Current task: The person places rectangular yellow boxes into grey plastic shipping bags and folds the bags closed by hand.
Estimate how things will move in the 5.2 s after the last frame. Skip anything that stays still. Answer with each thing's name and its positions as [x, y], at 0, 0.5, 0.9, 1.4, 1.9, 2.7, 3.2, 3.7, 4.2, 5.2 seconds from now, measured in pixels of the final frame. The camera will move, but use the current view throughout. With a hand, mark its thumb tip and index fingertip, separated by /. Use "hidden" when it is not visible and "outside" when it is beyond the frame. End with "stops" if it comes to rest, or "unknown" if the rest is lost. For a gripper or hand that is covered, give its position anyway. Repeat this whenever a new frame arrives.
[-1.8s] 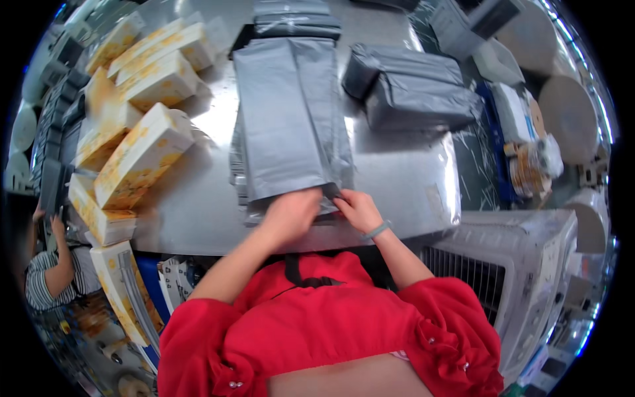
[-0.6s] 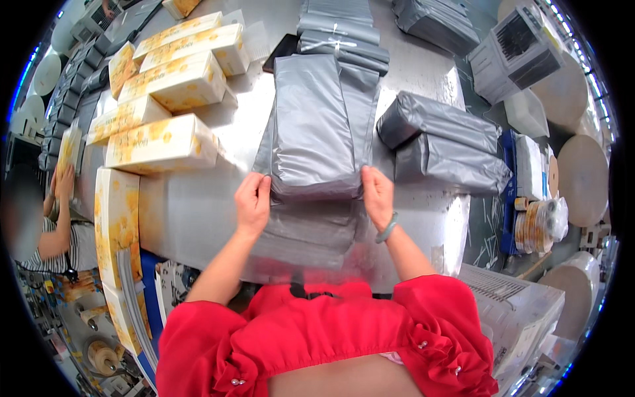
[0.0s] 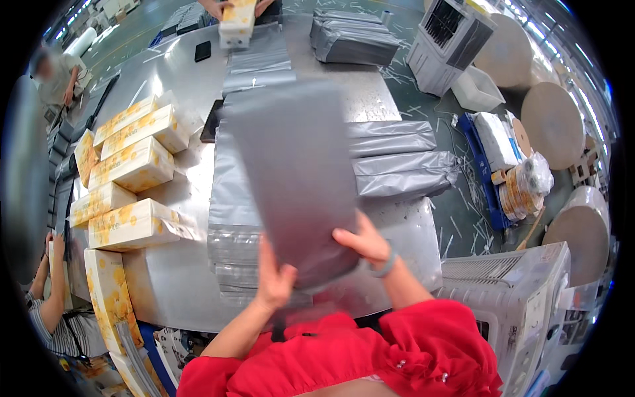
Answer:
grey plastic shipping bag: [296, 184] [380, 188] [371, 145] stops
grey plastic shipping bag: hidden [225, 191] [225, 191] [225, 191] [235, 191] [259, 212] [257, 214] [259, 181] [269, 170] [392, 167]
yellow floral box: [136, 224] [136, 224] [142, 219] [278, 267] [276, 290] hidden hidden hidden hidden hidden
yellow floral box: [109, 296] [109, 296] [109, 296] [109, 296] [109, 296] [109, 296] [109, 296] [109, 296] [109, 296] [274, 289]
left hand: [282, 259]/[262, 225] [324, 142]/[315, 136] [129, 243]/[124, 203] [222, 244]/[219, 223] [219, 241]/[219, 235] [290, 291]/[284, 285] [219, 350]/[221, 343] [228, 235]/[229, 241] [269, 240]/[252, 213] [221, 259]/[222, 248]
right hand: [333, 240]/[338, 196] [425, 197]/[411, 165] [363, 163]/[364, 128] [288, 206]/[287, 195] [289, 233]/[291, 226] [310, 286]/[310, 284] [332, 288]/[316, 280] [310, 223]/[312, 235] [316, 208]/[312, 189] [302, 219]/[294, 214]

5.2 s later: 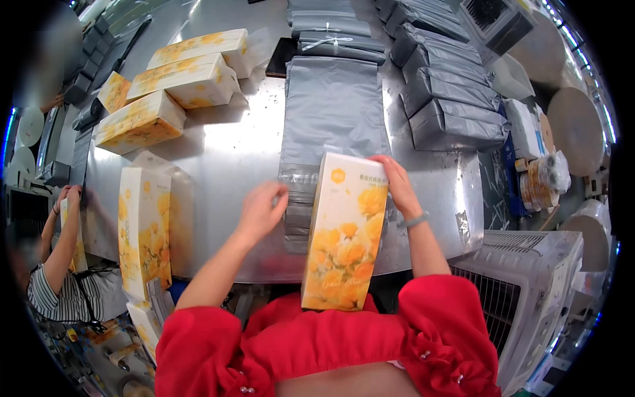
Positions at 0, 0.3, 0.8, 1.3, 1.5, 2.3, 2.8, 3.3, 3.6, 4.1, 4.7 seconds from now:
grey plastic shipping bag: [332, 111] [335, 111] [326, 208] [328, 156] [330, 159] [343, 141] [324, 113] [459, 159] [460, 147] [466, 153] [466, 153]
grey plastic shipping bag: hidden hidden hidden hidden hidden hidden hidden [327, 125] [327, 125] [333, 110] [330, 144]
yellow floral box: [344, 233] [329, 236] hidden hidden hidden hidden hidden hidden hidden hidden hidden
yellow floral box: [145, 230] [145, 230] [145, 230] [145, 230] [145, 230] [145, 230] [145, 230] [145, 230] [174, 183] [330, 235] [321, 253]
left hand: [290, 199]/[291, 186] [295, 153]/[294, 150] [290, 269]/[291, 264] [369, 247]/[366, 239] [333, 280]/[330, 278] [292, 200]/[287, 205] [289, 147]/[274, 131] [231, 171]/[210, 146] [179, 174]/[151, 151] [291, 174]/[292, 165] [286, 225]/[283, 221]
right hand: [381, 161]/[371, 156] [371, 168]/[370, 162] [369, 270]/[369, 269] [373, 243]/[372, 242] [380, 251]/[375, 241] [414, 173]/[413, 182] [357, 136]/[364, 126] [493, 174]/[494, 139] [463, 157]/[474, 132] [375, 162]/[369, 159] [362, 231]/[365, 230]

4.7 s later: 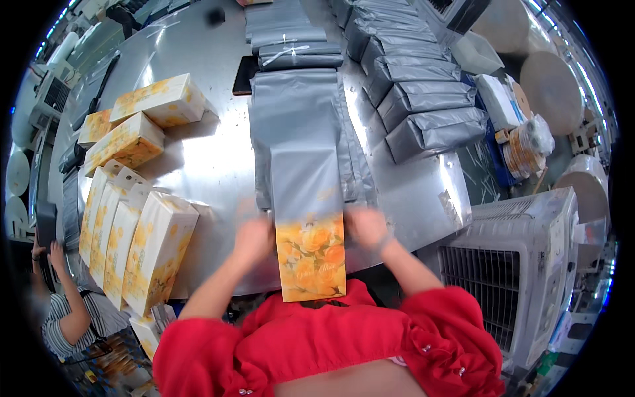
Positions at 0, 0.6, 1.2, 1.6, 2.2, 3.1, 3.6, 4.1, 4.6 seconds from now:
grey plastic shipping bag: [303, 149] [306, 153] [312, 155] [304, 121] [372, 110] [437, 166] stops
grey plastic shipping bag: hidden hidden hidden hidden [289, 136] [298, 116] [316, 115] [314, 142] [317, 115]
yellow floral box: [159, 253] [159, 253] [159, 253] [159, 253] [159, 253] [328, 235] [311, 240] hidden hidden
left hand: [273, 233]/[270, 229] [362, 228]/[359, 220] [290, 274]/[295, 262] [278, 176]/[278, 184] [341, 177]/[337, 149] [273, 190]/[271, 177] [289, 181]/[286, 177] [292, 236]/[287, 240] [300, 291]/[294, 291]
right hand: [348, 226]/[350, 225] [367, 225]/[363, 223] [381, 221]/[366, 219] [350, 152]/[353, 164] [425, 153]/[402, 145] [358, 156]/[348, 150] [360, 168]/[359, 161] [366, 218]/[367, 218] [331, 278]/[323, 266]

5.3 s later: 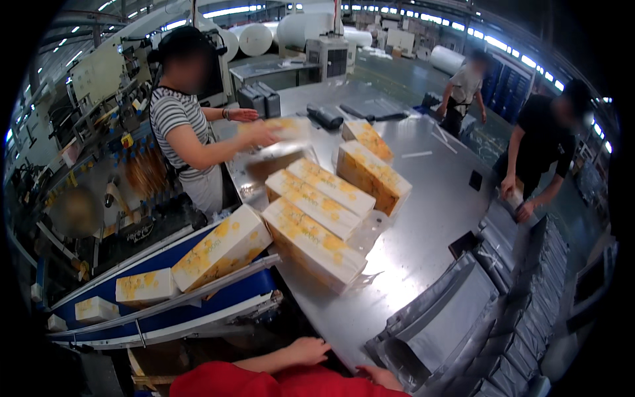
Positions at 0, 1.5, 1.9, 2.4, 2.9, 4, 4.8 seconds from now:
yellow floral box: [312, 246] [386, 185] [395, 180] stops
yellow floral box: [313, 205] [404, 172] [414, 172] stops
yellow floral box: [332, 186] [418, 163] [426, 163] stops
yellow floral box: [222, 248] [222, 248] [339, 207] [353, 206] [382, 253] [473, 208] [473, 208]
yellow floral box: [147, 287] [147, 287] [147, 287] [147, 287] [147, 287] [147, 287] [404, 221]
left hand: [325, 358]/[324, 349] [381, 170]/[364, 158] [386, 203]/[386, 191] [327, 226]/[333, 195] [384, 268]/[394, 240] [375, 249]/[391, 222] [402, 218]/[420, 210]
right hand: [358, 380]/[358, 369] [419, 213]/[427, 195] [441, 290]/[444, 275] [407, 338]/[411, 318] [382, 348]/[388, 328] [379, 359]/[391, 342] [382, 365]/[396, 349]

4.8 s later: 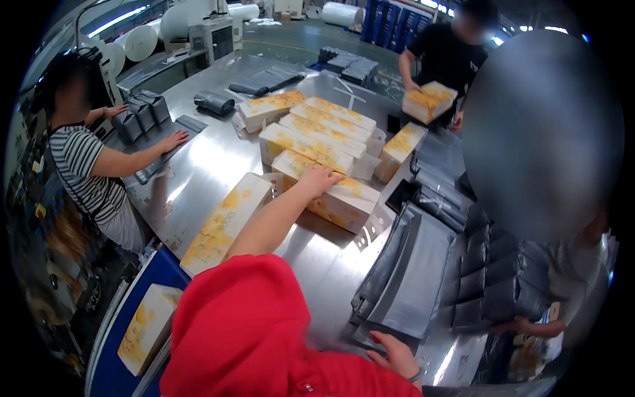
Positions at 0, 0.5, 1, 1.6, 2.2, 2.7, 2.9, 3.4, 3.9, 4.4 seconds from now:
grey plastic shipping bag: [415, 276] [415, 276] [415, 276] [415, 276] [412, 280] [412, 281] [412, 281] [424, 278] [413, 256] [491, 294]
yellow floral box: [325, 191] [341, 140] stops
yellow floral box: [226, 224] [247, 217] [294, 177] [313, 180] stops
left hand: [322, 191]/[340, 176] [254, 233]/[248, 194] [303, 175]/[294, 156] [369, 304]/[363, 279] [402, 340]/[402, 334] [278, 382]/[281, 376] [317, 350]/[331, 343] [391, 303]/[386, 303] [389, 275]/[383, 270] [386, 244]/[388, 220]
right hand: [367, 354]/[373, 333] [379, 349]/[382, 329] [375, 342]/[379, 324] [436, 333]/[447, 322] [404, 347]/[401, 350] [419, 361]/[418, 351] [426, 353]/[422, 346] [451, 314]/[445, 321] [434, 293]/[433, 294] [494, 329]/[505, 304]

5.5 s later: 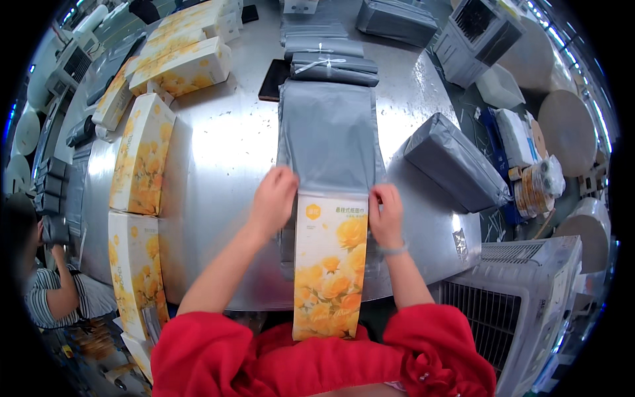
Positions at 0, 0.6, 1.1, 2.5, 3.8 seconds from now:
grey plastic shipping bag: [327, 139] [329, 186] [341, 213] [338, 185] [406, 170]
left hand: [295, 189]/[295, 184] [292, 282]/[287, 280] [325, 310]/[312, 305] [293, 326]/[295, 315] [380, 252]/[371, 223]
right hand: [368, 199]/[370, 195] [372, 272]/[371, 267] [374, 278]/[376, 277] [419, 254]/[407, 246] [436, 227]/[424, 196]

